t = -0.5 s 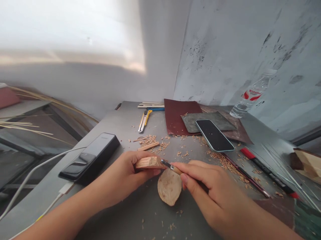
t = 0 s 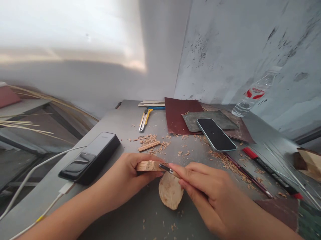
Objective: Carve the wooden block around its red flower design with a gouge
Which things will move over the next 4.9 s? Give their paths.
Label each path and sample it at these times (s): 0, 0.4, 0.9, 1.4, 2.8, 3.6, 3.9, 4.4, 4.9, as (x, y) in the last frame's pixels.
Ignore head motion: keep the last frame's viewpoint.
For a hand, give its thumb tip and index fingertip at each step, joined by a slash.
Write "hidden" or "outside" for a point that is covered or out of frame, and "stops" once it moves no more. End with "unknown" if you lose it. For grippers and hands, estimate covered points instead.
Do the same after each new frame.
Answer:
wooden block with red flower design: (150, 167) (152, 168) (153, 165) (154, 165) (154, 163) (147, 176) (141, 184) (125, 196) (129, 216)
wooden-handled gouge: (182, 177) (183, 178) (183, 178) (188, 171) (183, 179) (185, 180) (184, 187) (176, 206) (172, 228)
left hand: (163, 171)/(169, 166) (166, 174)/(171, 166) (169, 172)/(173, 168) (168, 173)/(171, 174) (167, 172)/(166, 176) (157, 150)/(149, 164) (156, 151)/(150, 164) (150, 143)/(141, 174) (163, 158)/(156, 179)
right hand: (184, 181)/(167, 177) (189, 183)/(170, 176) (181, 176)/(171, 184) (184, 174)/(172, 177) (179, 177)/(170, 191) (179, 180)/(169, 171) (178, 190)/(166, 186) (172, 210)/(154, 206) outside/(142, 202)

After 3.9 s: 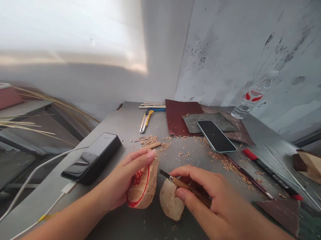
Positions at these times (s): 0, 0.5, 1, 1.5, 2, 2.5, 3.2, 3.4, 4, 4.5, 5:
wooden block with red flower design: (143, 183) (127, 195) (132, 215) (150, 201) (152, 191) (153, 186) (156, 185) (155, 184) (155, 184) (155, 184) (156, 180)
wooden-handled gouge: (186, 187) (178, 205) (174, 227) (182, 192) (191, 184) (197, 186) (196, 191) (195, 191) (192, 191) (193, 191) (202, 177)
left hand: (158, 151)/(151, 164) (152, 144)/(143, 173) (165, 158)/(158, 179) (169, 163)/(159, 170) (165, 199)/(165, 170) (160, 214)/(164, 162) (156, 208)/(168, 163) (159, 206)/(169, 163) (160, 206)/(167, 162) (159, 206)/(165, 161) (164, 206)/(166, 160)
right hand: (180, 190)/(168, 186) (174, 210)/(156, 206) outside/(144, 201) (184, 193)/(166, 191) (189, 182)/(176, 181) (192, 190)/(185, 190) (192, 193)/(189, 202) (191, 192)/(187, 202) (194, 197)/(187, 202) (194, 196)/(187, 204) (196, 179)/(188, 177)

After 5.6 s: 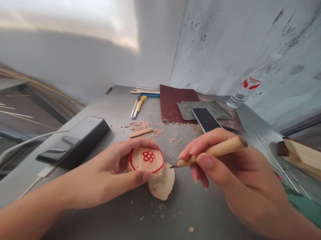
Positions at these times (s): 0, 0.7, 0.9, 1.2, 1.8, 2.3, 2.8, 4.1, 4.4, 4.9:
wooden block with red flower design: (147, 161) (145, 164) (144, 167) (144, 168) (147, 169) (154, 168) (156, 173) (159, 174) stops
wooden-handled gouge: (210, 152) (224, 192) (215, 200) (211, 203) (214, 184) (223, 187) (226, 182) (215, 188) (216, 194) (211, 178)
left hand: (153, 168)/(160, 149) (157, 171)/(159, 153) (160, 176)/(157, 154) (161, 173)/(154, 156) (148, 150)/(155, 148) (155, 163)/(162, 152) (164, 193)/(172, 160) (161, 190)/(177, 159) (162, 192)/(179, 161) (165, 193)/(183, 167)

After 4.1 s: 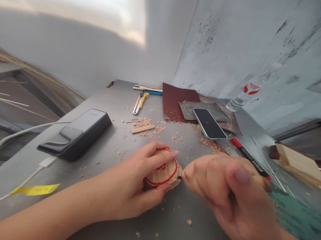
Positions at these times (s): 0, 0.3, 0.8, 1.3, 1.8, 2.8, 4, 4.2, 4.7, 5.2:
wooden-handled gouge: (223, 181) (223, 188) (217, 173) (222, 181) (209, 176) (217, 182) (217, 183) (217, 184) (219, 181) (212, 183)
left hand: (163, 185)/(179, 157) (165, 186)/(181, 158) (167, 187)/(185, 164) (169, 185)/(186, 161) (168, 184)/(185, 166) (169, 186)/(182, 167) (167, 185)/(184, 175) (169, 186)/(184, 158) (170, 187)/(184, 173) (167, 185)/(184, 161)

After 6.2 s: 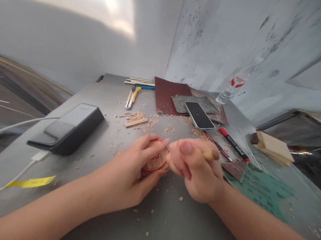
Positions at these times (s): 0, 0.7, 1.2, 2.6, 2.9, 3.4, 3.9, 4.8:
wooden-handled gouge: (198, 157) (206, 150) (197, 176) (215, 144) (207, 148) (206, 147) (199, 165) (211, 146)
left hand: (161, 169)/(173, 149) (159, 165)/(172, 144) (161, 169)/(172, 154) (160, 167)/(172, 144) (160, 166)/(174, 144) (156, 166)/(172, 144) (161, 167)/(175, 155) (154, 164)/(172, 142)
right hand: (176, 141)/(190, 176) (205, 117)/(207, 164) (168, 154)/(188, 189) (202, 121)/(209, 160) (198, 125)/(201, 165) (196, 121)/(201, 164) (179, 142)/(185, 180) (210, 114)/(209, 157)

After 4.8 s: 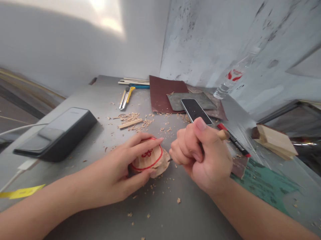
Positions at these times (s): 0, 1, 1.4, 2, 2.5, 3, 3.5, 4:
wooden block with red flower design: (148, 157) (149, 150) (146, 153) (143, 154) (142, 154) (144, 155) stops
wooden-handled gouge: (202, 145) (203, 140) (203, 140) (195, 140) (182, 134) (191, 140) (180, 138) (181, 138)
left hand: (148, 166)/(166, 142) (144, 166)/(166, 143) (148, 165)/(156, 137) (152, 169)/(155, 138) (154, 169)/(153, 143) (153, 169)/(158, 142) (155, 167)/(159, 149) (155, 166)/(159, 146)
right hand: (197, 110)/(202, 157) (192, 123)/(198, 160) (191, 124)/(197, 160) (185, 120)/(197, 157) (171, 91)/(185, 149) (183, 115)/(191, 159) (160, 119)/(179, 154) (163, 120)/(178, 156)

